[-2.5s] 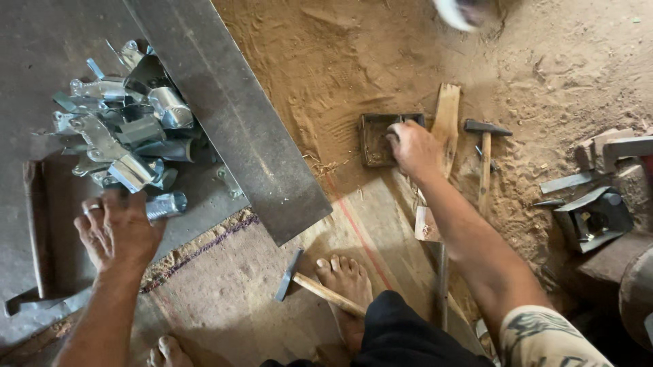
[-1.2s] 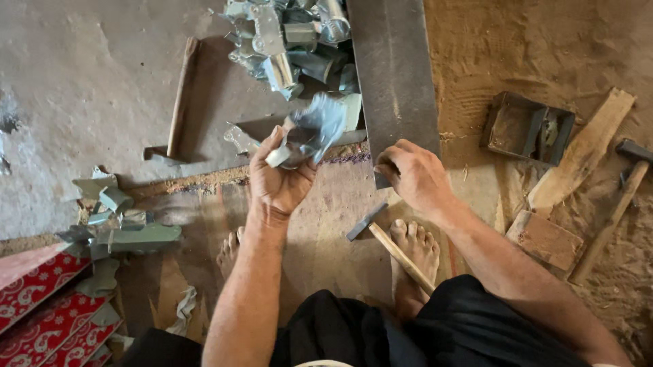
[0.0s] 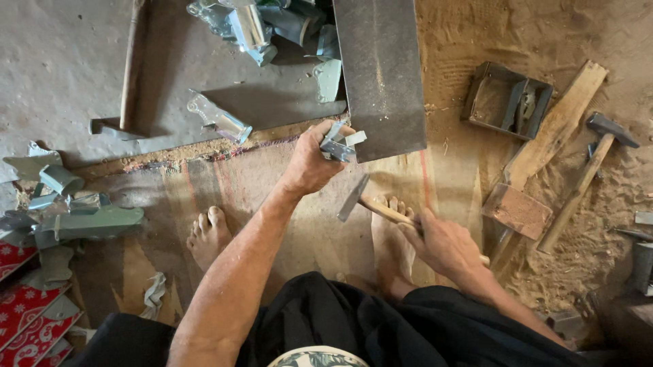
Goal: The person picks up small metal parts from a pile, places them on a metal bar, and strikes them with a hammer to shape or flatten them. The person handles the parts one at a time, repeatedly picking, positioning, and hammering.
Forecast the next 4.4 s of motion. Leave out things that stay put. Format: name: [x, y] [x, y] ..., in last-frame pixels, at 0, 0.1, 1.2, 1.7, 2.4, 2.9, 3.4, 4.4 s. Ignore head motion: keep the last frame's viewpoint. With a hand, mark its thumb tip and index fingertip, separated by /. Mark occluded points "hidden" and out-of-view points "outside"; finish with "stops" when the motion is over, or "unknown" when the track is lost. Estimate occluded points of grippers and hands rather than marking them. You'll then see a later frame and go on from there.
small wooden-handled hammer: [380, 209] [380, 209] [412, 156] [405, 159] [537, 263] [495, 133] [429, 147] [374, 225]
shiny sheet-metal spout part: [340, 144] [341, 143] [342, 141] [342, 141] [343, 141] [365, 115] [364, 111] hidden
shiny sheet-metal spout part: [220, 118] [220, 118] [220, 118] [220, 118] [220, 118] [220, 118] [220, 118] [238, 113]
left hand: [346, 159]/[351, 138] [345, 159]/[350, 137] [342, 156]/[347, 134] [343, 151]/[346, 132] [341, 151]/[342, 132] [368, 131]/[362, 98] [369, 132]/[362, 95] [241, 127]/[234, 110]
right hand: [405, 228]/[422, 227] [408, 229]/[422, 229] [427, 192]/[442, 192] [423, 191]/[440, 188] [450, 220]/[448, 211] [476, 174]/[474, 173] [429, 179]/[441, 169] [413, 204]/[403, 202]

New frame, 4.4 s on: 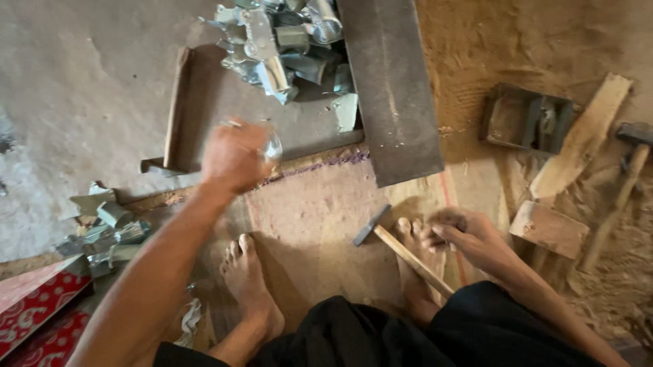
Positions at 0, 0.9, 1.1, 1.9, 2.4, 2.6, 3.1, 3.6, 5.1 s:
small wooden-handled hammer: [396, 246] [396, 246] [396, 246] [428, 204] [429, 172] [414, 179] [418, 178] [562, 292] [393, 239]
shiny sheet-metal spout part: [265, 146] [333, 156] [348, 157] [357, 166] [357, 168] [356, 167] [357, 167] [358, 168] hidden
left hand: [268, 159]/[262, 144] [350, 174]/[346, 151] [357, 175]/[359, 154] [362, 180]/[366, 162] [362, 179]/[366, 160] [364, 176]/[366, 159] [363, 177]/[367, 160] [365, 176]/[366, 160] [184, 254]/[171, 230]
right hand: [438, 225]/[428, 223] [390, 165]/[400, 165] [408, 230]/[415, 224] [455, 237]/[459, 241] [445, 205]/[457, 207] [443, 212]/[461, 214] [442, 215]/[463, 214] [476, 245]/[476, 230] [471, 187]/[470, 189]

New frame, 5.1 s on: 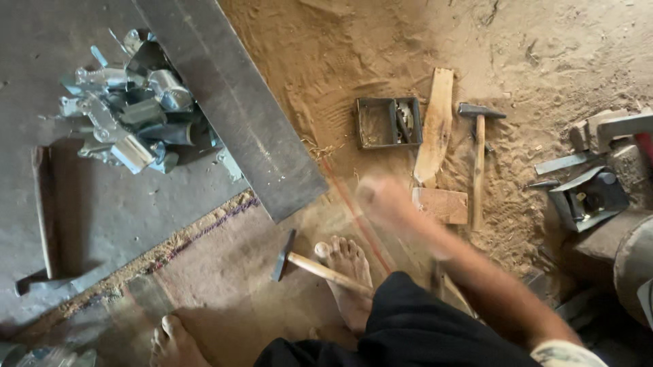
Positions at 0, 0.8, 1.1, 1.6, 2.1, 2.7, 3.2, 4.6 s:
small wooden-handled hammer: [312, 267] [312, 267] [312, 267] [312, 267] [312, 267] [312, 267] [306, 259] [311, 207]
shiny sheet-metal spout part: [115, 136] [102, 120] [96, 128] [55, 185] [208, 201] [232, 213] [253, 212] [255, 208]
left hand: [95, 366]/[73, 344] [141, 134]/[70, 122] [121, 146]/[39, 129] [133, 219]/[110, 185] [241, 228]/[210, 209] [257, 218]/[246, 203] [267, 217]/[260, 206] [265, 212]/[259, 201]
right hand: [358, 193]/[359, 195] [356, 133]/[355, 124] [364, 138]/[360, 130] [402, 116]/[406, 118] [345, 154]/[346, 152] [276, 200]/[274, 197] [338, 275]/[340, 257] [344, 231]/[366, 226]

